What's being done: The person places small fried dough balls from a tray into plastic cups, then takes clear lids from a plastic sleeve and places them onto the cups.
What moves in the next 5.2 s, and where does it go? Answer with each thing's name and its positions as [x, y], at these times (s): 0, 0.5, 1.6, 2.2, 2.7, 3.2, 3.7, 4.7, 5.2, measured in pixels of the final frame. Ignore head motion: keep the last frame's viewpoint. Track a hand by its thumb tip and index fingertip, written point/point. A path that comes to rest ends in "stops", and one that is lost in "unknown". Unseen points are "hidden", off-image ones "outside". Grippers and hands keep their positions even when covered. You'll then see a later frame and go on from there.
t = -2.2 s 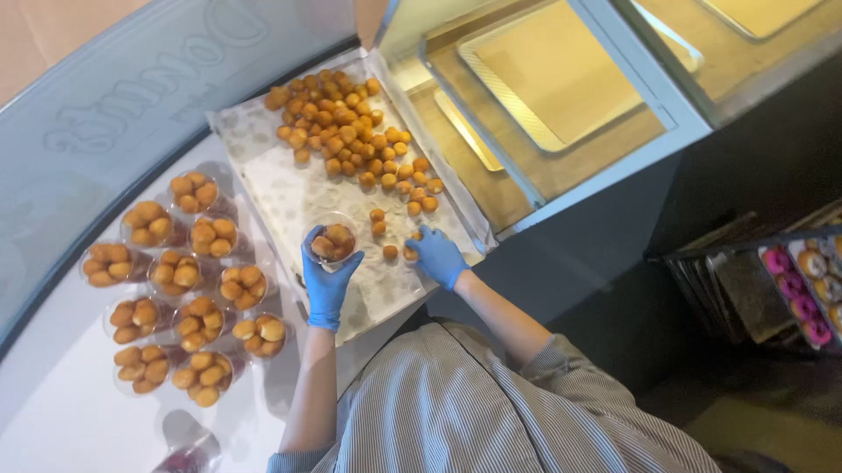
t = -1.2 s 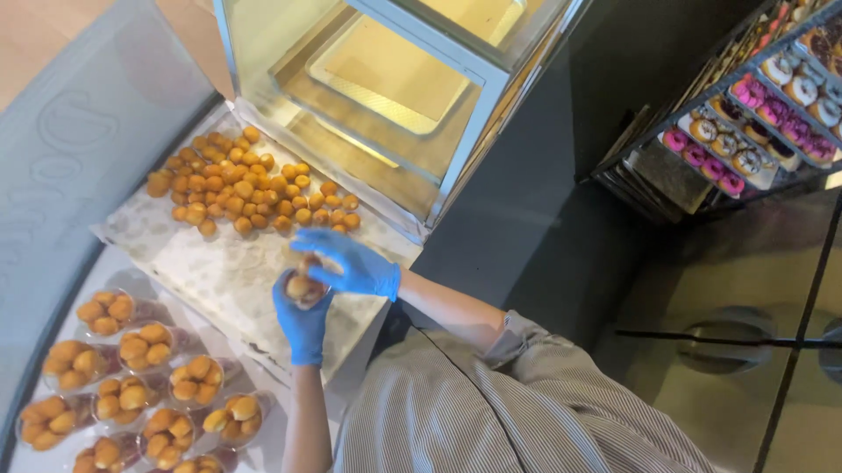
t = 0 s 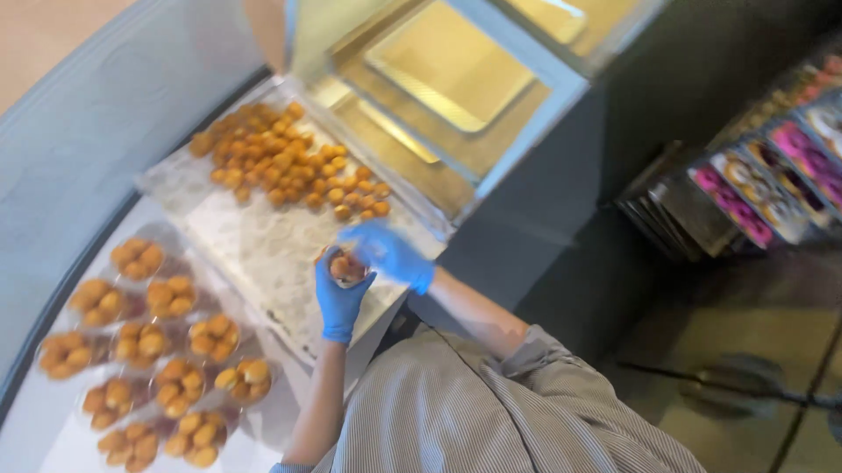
clear plastic cup: [346, 267] [311, 274] [301, 239] [297, 243] [308, 237] [313, 235] [318, 233] [317, 248] [367, 251]
left hand: [368, 273]/[339, 253] [338, 273]/[293, 261] [329, 243]/[282, 231] [320, 249]/[271, 237] [326, 248]/[282, 232] [333, 237]/[292, 225] [341, 237]/[298, 220] [351, 255]/[295, 233] [389, 263]/[350, 229]
right hand: [358, 253]/[345, 238] [373, 225]/[362, 188] [366, 234]/[340, 209] [365, 236]/[352, 219] [361, 236]/[349, 217] [311, 241]/[294, 219] [329, 240]/[300, 234] [406, 243]/[405, 236] [376, 233]/[374, 212]

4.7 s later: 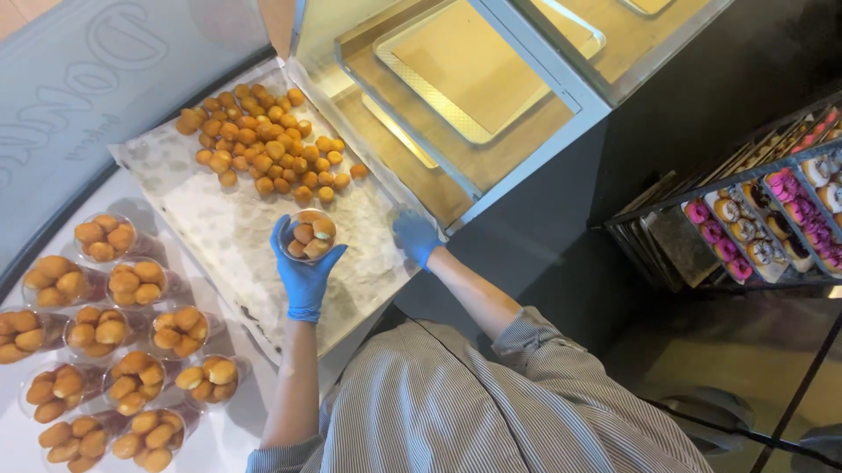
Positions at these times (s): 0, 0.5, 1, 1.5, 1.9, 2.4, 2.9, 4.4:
clear plastic cup: [309, 236] [359, 245] [384, 246] [302, 354] outside outside [129, 465] [129, 465]
clear plastic cup: hidden hidden hidden hidden hidden hidden outside [277, 270]
left hand: [344, 247]/[288, 219] [382, 258]/[346, 221] [402, 256]/[380, 214] [344, 345]/[292, 325] [267, 436]/outside [193, 442]/outside outside [303, 275]/[259, 255]
right hand: [398, 239]/[398, 232] [373, 227]/[374, 206] [383, 238]/[382, 228] [354, 201]/[341, 180] [323, 265]/[303, 231] [333, 247]/[324, 232] [346, 244]/[337, 236] [226, 167]/[192, 120]

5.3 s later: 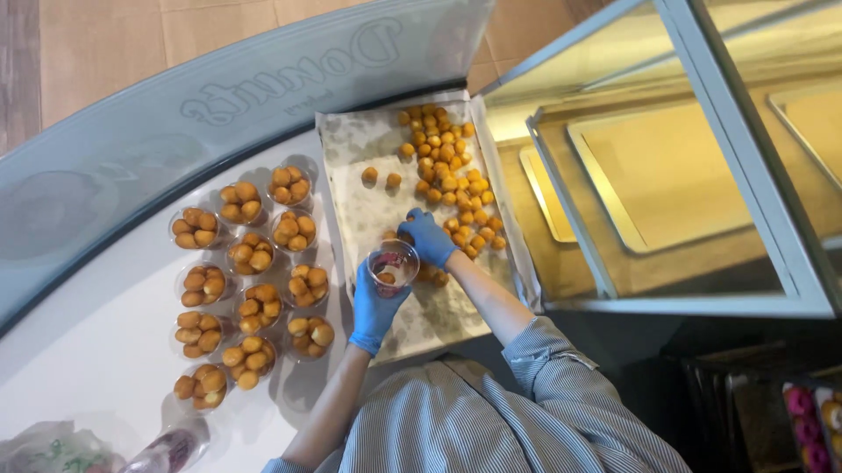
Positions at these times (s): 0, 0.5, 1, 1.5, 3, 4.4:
clear plastic cup: [392, 265] [426, 283] [461, 293] [430, 309] [460, 255] [420, 274]
left hand: [410, 287]/[379, 254] [436, 303]/[424, 268] [473, 321]/[461, 279] [450, 325]/[428, 287] [470, 277]/[462, 243] [441, 287]/[412, 255]
right hand: [403, 242]/[399, 235] [435, 277]/[444, 259] [516, 302]/[530, 281] [497, 257]/[510, 229] [472, 259]/[471, 233] [449, 290]/[460, 267]

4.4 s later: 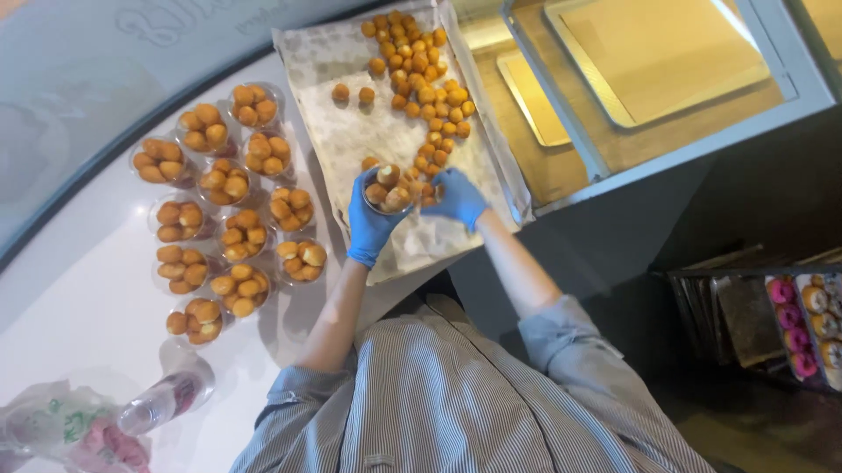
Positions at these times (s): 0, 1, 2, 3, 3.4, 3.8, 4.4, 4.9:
clear plastic cup: [389, 189] [412, 173] [244, 350] [47, 176] stops
clear plastic cup: hidden hidden hidden hidden [139, 399] [71, 425] [324, 206] [317, 200]
fried dough ball: [341, 93] [341, 93] [341, 93] [341, 93] [323, 122] hidden hidden hidden
left hand: [412, 200]/[379, 169] [428, 182]/[397, 155] [289, 337]/[225, 337] [111, 261]/[50, 239] [157, 403]/[122, 397] [72, 420]/[40, 426] [340, 228]/[326, 184] [342, 217]/[314, 177]
right hand: [424, 211]/[433, 187] [411, 184]/[412, 167] [435, 172]/[439, 140] [370, 146]/[366, 109] [321, 132]/[316, 114] [345, 201]/[334, 184] [363, 172]/[361, 134] [363, 193]/[364, 157]

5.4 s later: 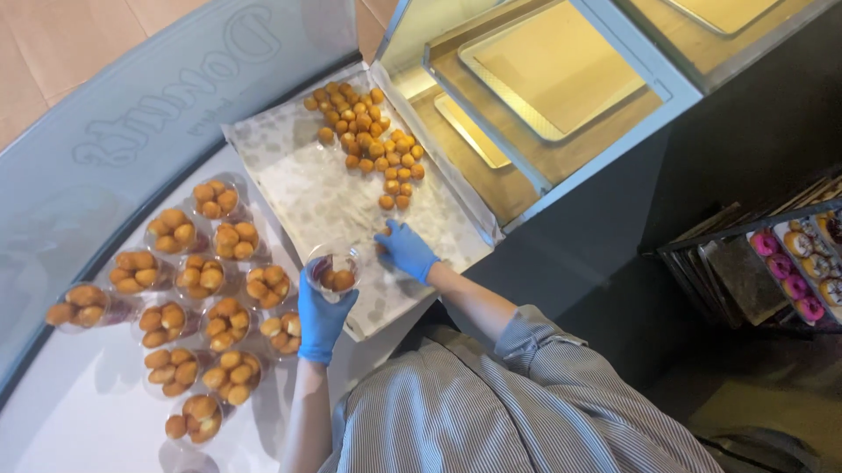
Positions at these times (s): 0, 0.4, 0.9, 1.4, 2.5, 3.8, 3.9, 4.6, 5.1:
clear plastic cup: [331, 271] [376, 247] [366, 243] [368, 228] [347, 236] [360, 215] [364, 213] [368, 218] [374, 235]
fried dough ball: hidden [409, 263] [409, 263] [382, 210] hidden hidden hidden hidden hidden
left hand: [355, 290]/[325, 259] [374, 258]/[366, 232] [388, 260]/[358, 228] [382, 239]/[353, 213] [363, 243]/[333, 220] [378, 229]/[345, 205] [379, 228]/[345, 203] [380, 235]/[355, 203] [396, 249]/[368, 219]
right hand: [386, 249]/[377, 237] [385, 211]/[385, 198] [401, 234]/[395, 216] [385, 221]/[384, 197] [339, 151]/[332, 126] [357, 231]/[352, 204] [359, 231]/[351, 209] [388, 225]/[356, 203] [385, 224]/[359, 217]

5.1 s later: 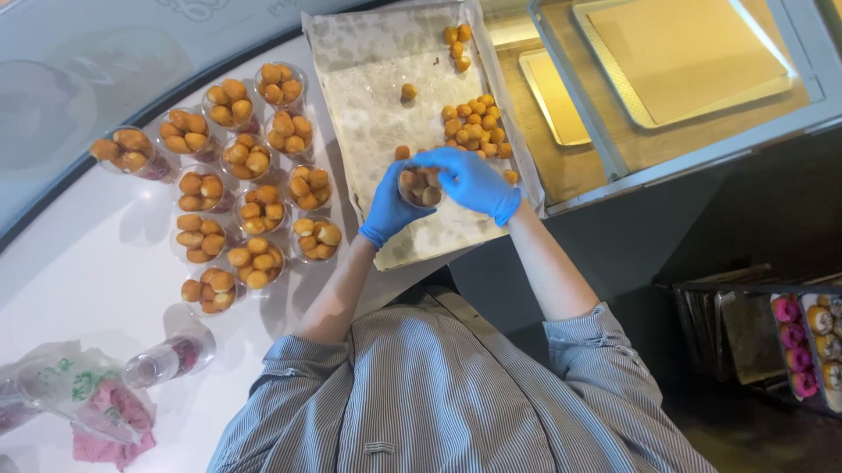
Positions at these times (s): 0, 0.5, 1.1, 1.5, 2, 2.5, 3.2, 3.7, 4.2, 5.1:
clear plastic cup: [420, 185] [419, 192] [405, 197] [400, 194] [389, 193] [392, 201] [139, 215] [117, 205] stops
clear plastic cup: hidden hidden hidden hidden hidden hidden hidden hidden [168, 351] [247, 232]
left hand: [436, 206]/[418, 167] [437, 211]/[417, 168] [428, 216]/[406, 174] [423, 211]/[398, 172] [413, 206]/[381, 172] [414, 211]/[389, 178] [230, 214]/[152, 191] [171, 216]/[131, 190] [168, 313]/[133, 299] [245, 267]/[211, 230]
right hand: [439, 176]/[416, 160] [422, 170]/[421, 161] [445, 144]/[436, 133] [400, 203]/[398, 183] [423, 209]/[416, 191] [408, 185]/[410, 167] [440, 166]/[437, 132] [484, 190]/[498, 154] [469, 188]/[488, 164] [466, 166]/[483, 142]

